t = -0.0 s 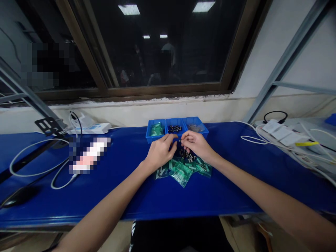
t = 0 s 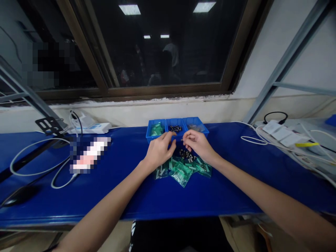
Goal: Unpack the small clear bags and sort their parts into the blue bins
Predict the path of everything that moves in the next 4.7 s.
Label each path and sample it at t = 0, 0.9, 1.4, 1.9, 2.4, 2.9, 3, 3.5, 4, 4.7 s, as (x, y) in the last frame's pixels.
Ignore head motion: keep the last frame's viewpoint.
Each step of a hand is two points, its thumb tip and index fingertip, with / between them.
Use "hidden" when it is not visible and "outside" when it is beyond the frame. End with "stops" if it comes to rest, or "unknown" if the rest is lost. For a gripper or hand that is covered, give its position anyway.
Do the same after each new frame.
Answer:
small clear plastic bag: (179, 140) (181, 149) (181, 149) (180, 148) (180, 144) (180, 141) stops
left hand: (174, 140)/(176, 136) (180, 153)/(179, 150) (179, 153)/(179, 151) (179, 152)/(178, 151) (178, 146)/(178, 144) (179, 144)/(180, 140) stops
right hand: (183, 140)/(184, 139) (186, 148)/(184, 151) (186, 148)/(184, 152) (186, 148)/(183, 152) (182, 145)/(179, 147) (181, 142)/(180, 144) (181, 141)/(180, 144) (180, 143)/(180, 142) (181, 140)/(179, 140) (180, 143)/(179, 147)

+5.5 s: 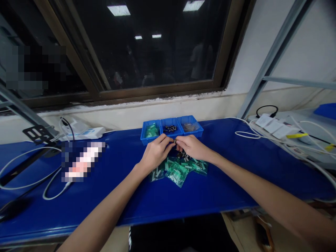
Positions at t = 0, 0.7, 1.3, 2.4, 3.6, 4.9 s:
left hand: (174, 144)/(174, 143) (172, 141)/(175, 142) (172, 142)/(173, 141) (177, 149)/(169, 152) (173, 151)/(174, 148) (174, 147)/(173, 144)
right hand: (177, 142)/(179, 150) (175, 144)/(178, 149) (176, 143)/(173, 145) (175, 148)/(175, 150) (179, 147)/(178, 152) (179, 146)/(174, 147)

